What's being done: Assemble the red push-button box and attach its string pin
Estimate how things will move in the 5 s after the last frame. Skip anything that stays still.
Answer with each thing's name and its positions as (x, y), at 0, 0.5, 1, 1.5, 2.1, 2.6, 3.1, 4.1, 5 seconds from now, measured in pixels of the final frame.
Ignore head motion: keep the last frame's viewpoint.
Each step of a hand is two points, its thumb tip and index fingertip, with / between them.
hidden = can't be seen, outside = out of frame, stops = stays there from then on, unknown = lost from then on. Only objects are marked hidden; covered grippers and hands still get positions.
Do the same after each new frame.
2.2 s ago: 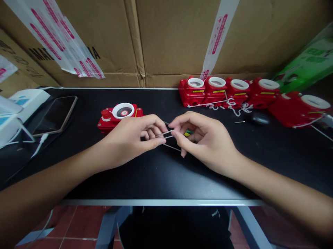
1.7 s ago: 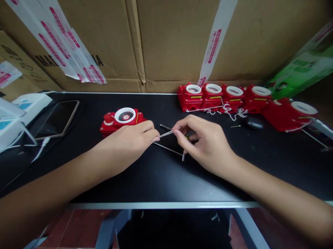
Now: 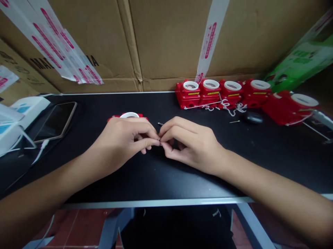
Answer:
white string with metal pin: (160, 142) (161, 140) (162, 140) (162, 140) (162, 136) (162, 138) (163, 137) (163, 134) (163, 134)
left hand: (159, 140)/(157, 146) (165, 141)/(159, 144) (160, 142)/(159, 145) (159, 142)/(160, 145) (161, 137)/(161, 141) (159, 137)/(159, 140) (157, 132)/(160, 134) stops
right hand: (166, 142)/(166, 149) (166, 141)/(167, 145) (160, 143)/(166, 141) (156, 143)/(166, 138) (162, 141)/(162, 139) (161, 147)/(166, 145) (160, 143)/(164, 142) (160, 135)/(170, 144) (160, 136)/(171, 145)

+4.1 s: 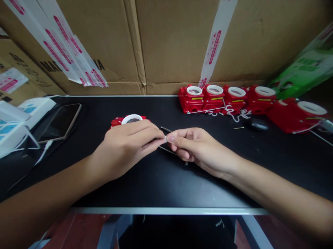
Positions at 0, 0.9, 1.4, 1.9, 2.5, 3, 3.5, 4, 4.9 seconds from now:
red push-button box with white ring: (130, 120) (130, 120) (130, 120) (130, 120) (130, 120) (130, 120) (130, 120) (130, 120) (131, 130)
white string with metal pin: (166, 139) (166, 139) (164, 144) (164, 142) (165, 141) (165, 140) (168, 140) (167, 141) (173, 149)
left hand: (160, 138)/(163, 141) (160, 138)/(162, 141) (157, 139)/(159, 144) (159, 143)/(160, 144) (166, 141)/(164, 142) (165, 146)/(163, 138) (165, 145)/(164, 137) (164, 148)/(169, 135) (127, 140)/(136, 124)
right hand: (163, 140)/(173, 150) (163, 141)/(173, 151) (163, 143)/(169, 151) (158, 144)/(165, 145) (165, 144)/(166, 142) (165, 145)/(169, 143) (165, 144)/(174, 140) (171, 139)/(175, 138) (186, 166)/(193, 175)

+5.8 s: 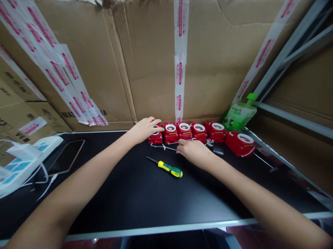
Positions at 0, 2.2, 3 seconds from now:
smartphone in pinkish case: (67, 156) (128, 139) (154, 161)
white charging cable: (47, 190) (107, 216) (136, 217)
left hand: (154, 129)/(163, 130) (147, 144)/(126, 124) (145, 165)/(146, 145)
right hand: (179, 150)/(182, 152) (163, 167)/(159, 155) (149, 175)/(151, 156)

